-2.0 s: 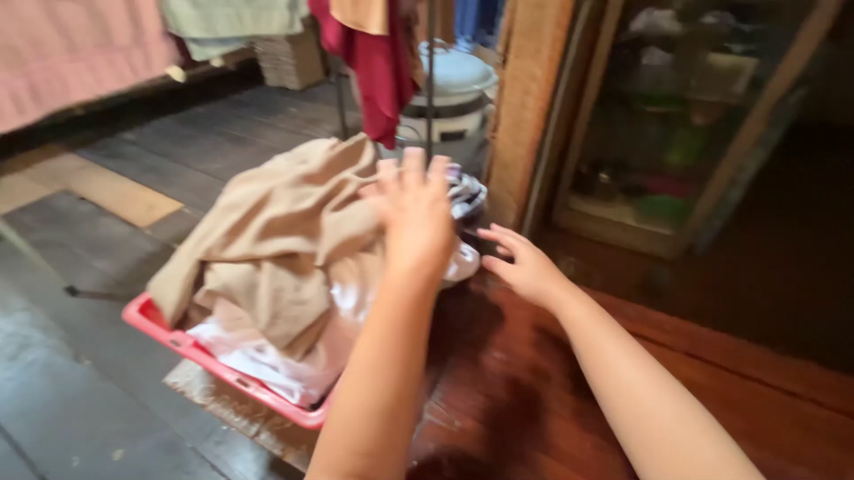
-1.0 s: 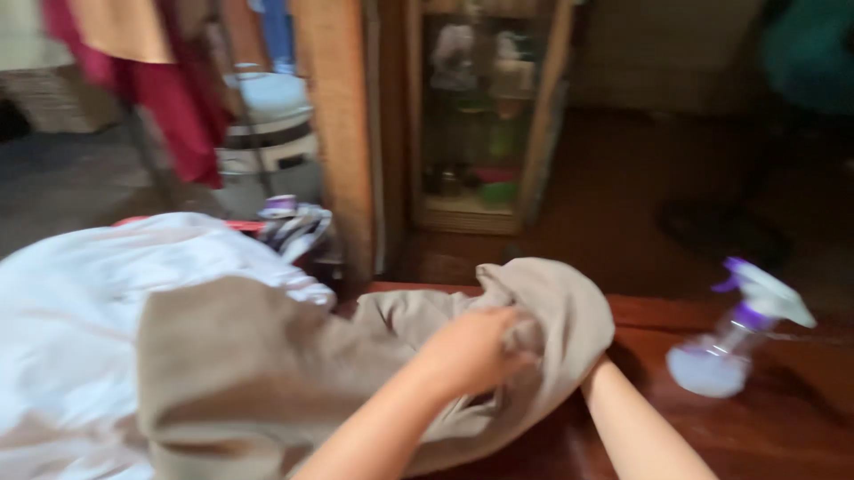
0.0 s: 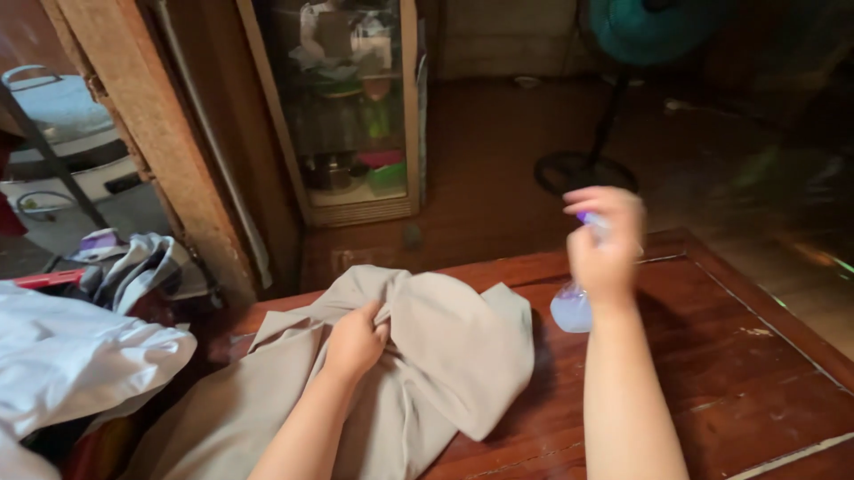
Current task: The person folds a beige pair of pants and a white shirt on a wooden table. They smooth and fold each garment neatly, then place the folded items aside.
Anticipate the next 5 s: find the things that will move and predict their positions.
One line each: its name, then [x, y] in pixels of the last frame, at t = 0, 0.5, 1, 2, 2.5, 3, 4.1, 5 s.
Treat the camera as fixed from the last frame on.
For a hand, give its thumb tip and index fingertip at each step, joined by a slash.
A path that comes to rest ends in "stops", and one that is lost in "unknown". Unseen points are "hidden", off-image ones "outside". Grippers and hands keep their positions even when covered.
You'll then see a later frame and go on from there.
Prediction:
beige pants: [394, 367] [398, 384] [362, 404] [453, 379] [478, 315] [498, 362] [523, 362] [549, 331]
spray bottle with purple and white trigger: [584, 277] [564, 264] [315, 258] [229, 302] stops
left hand: [382, 324]/[386, 307] [427, 343]/[420, 298] [334, 297]/[304, 270] [344, 400]/[342, 369] [343, 390]/[362, 366] [436, 340]/[425, 301] [405, 419]/[430, 365] [410, 314]/[396, 290]
right hand: [587, 232]/[566, 214] [534, 253]/[550, 246] [349, 302]/[342, 264] [507, 326]/[500, 296] [649, 245]/[649, 225] [571, 314]/[585, 268] [705, 279]/[698, 278] [654, 260]/[674, 213]

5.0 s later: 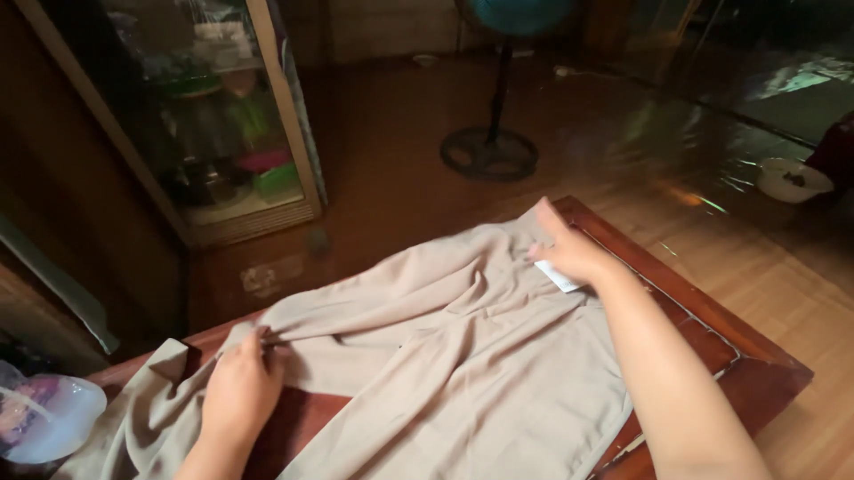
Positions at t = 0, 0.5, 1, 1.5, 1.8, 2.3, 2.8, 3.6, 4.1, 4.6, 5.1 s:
beige pants: [420, 353] [415, 361] [407, 363] [393, 380] [383, 374] [378, 390] [374, 376] [372, 374] [350, 386] [384, 379] [392, 386]
left hand: [280, 354]/[261, 329] [327, 379]/[305, 345] [353, 376]/[352, 376] [242, 442]/[249, 440] [145, 459]/[137, 457] [212, 422]/[192, 408] outside outside outside [232, 388]/[212, 367] outside/[152, 465]
right hand: [529, 250]/[543, 198] [542, 280]/[541, 256] [428, 332]/[412, 307] [480, 308]/[468, 279] [498, 313]/[481, 283] [396, 333]/[391, 322] [334, 454]/[306, 414] [413, 426]/[414, 437] [383, 467]/[377, 473] [402, 313]/[395, 305] [478, 326]/[462, 288]

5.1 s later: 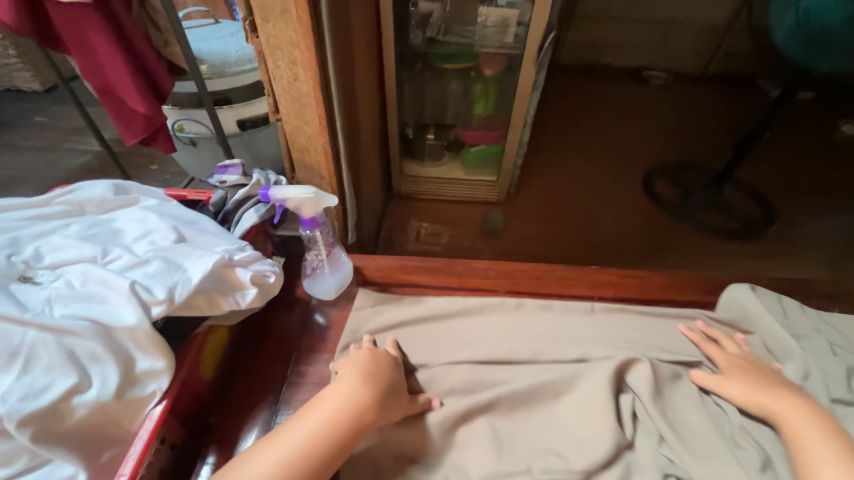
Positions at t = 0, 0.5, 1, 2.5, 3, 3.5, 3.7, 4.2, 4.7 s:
beige pants: [614, 387] [625, 396] [631, 392] [616, 373] [620, 390] [616, 361] [616, 363] [636, 363] [658, 379]
left hand: [443, 405]/[387, 349] [417, 345]/[414, 327] [434, 340]/[424, 329] [404, 354]/[381, 288] [398, 333]/[401, 299] [380, 380]/[393, 331] [356, 370]/[392, 337] [433, 302]/[436, 281] [505, 326]/[500, 293]
right hand: [693, 374]/[681, 327] [656, 322]/[639, 319] [654, 333]/[658, 324] [508, 426]/[467, 332] [521, 342]/[536, 286] [498, 428]/[496, 403] [516, 399]/[514, 403] [514, 349]/[511, 307] [515, 358]/[516, 313]

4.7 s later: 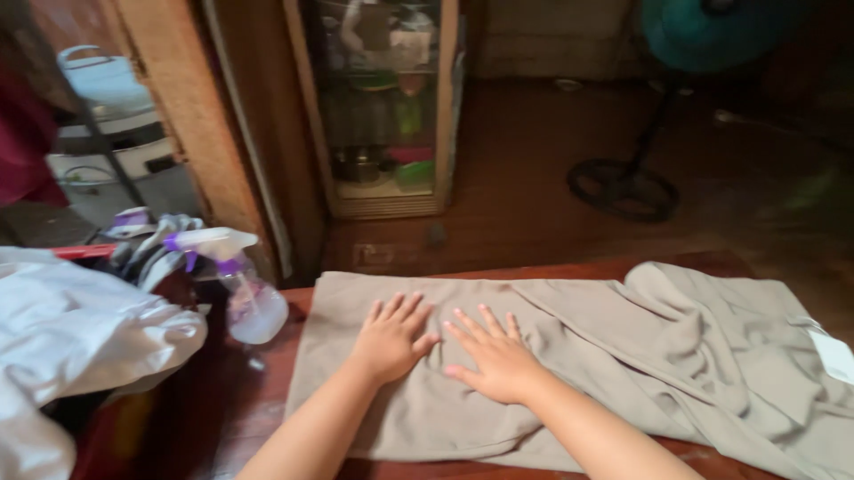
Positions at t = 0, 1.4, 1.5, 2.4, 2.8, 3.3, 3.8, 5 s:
beige pants: [580, 367] [554, 351] [576, 372] [544, 363] [543, 367] [521, 378] [520, 377] [501, 363]
left hand: [437, 338]/[431, 305] [661, 462]/[657, 464] [647, 341]/[639, 365] [521, 324]/[511, 328] [505, 306]/[496, 313] [507, 316]/[485, 324] [462, 306]/[453, 299] [610, 467]/[602, 434]
right hand: [447, 370]/[446, 324] [739, 422]/[727, 400] [756, 395]/[737, 384] [838, 305]/[833, 325] [830, 274]/[834, 282] [776, 303]/[814, 303] [661, 291]/[654, 289] [646, 295]/[671, 271]

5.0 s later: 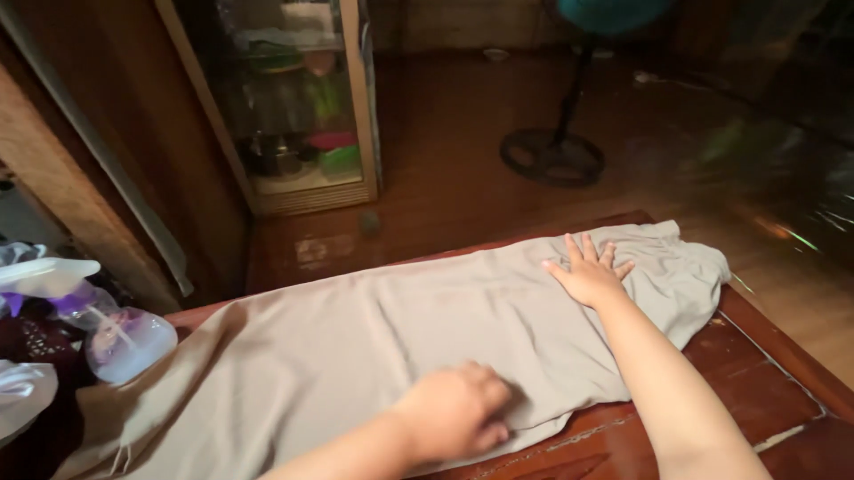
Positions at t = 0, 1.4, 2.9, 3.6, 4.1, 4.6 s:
beige pants: [407, 347] [386, 353] [361, 373] [215, 425] stops
spray bottle with purple and white trigger: [109, 331] [109, 331] [109, 331] [45, 330] outside outside
left hand: [502, 435]/[496, 404] [587, 428]/[548, 365] [213, 367]/[204, 340] [66, 357]/[5, 356] outside outside
right hand: [544, 261]/[568, 234] [508, 331]/[485, 284] [430, 313]/[415, 281] [255, 410]/[231, 355] [125, 449]/[115, 385] outside

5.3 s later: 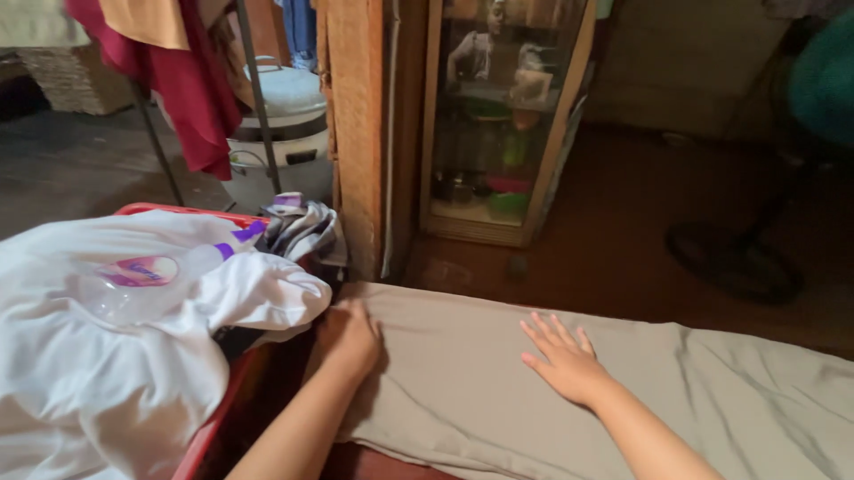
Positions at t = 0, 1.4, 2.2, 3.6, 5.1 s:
beige pants: [634, 400] [621, 404] [659, 407] [694, 411] [681, 416]
left hand: [378, 323]/[361, 308] [348, 326]/[346, 318] [417, 341]/[421, 270] [513, 432]/[480, 412] [465, 459]/[461, 451]
right hand: [526, 360]/[523, 326] [544, 337]/[546, 311] [475, 435]/[462, 364] [560, 374]/[562, 377] [587, 418]/[587, 403]

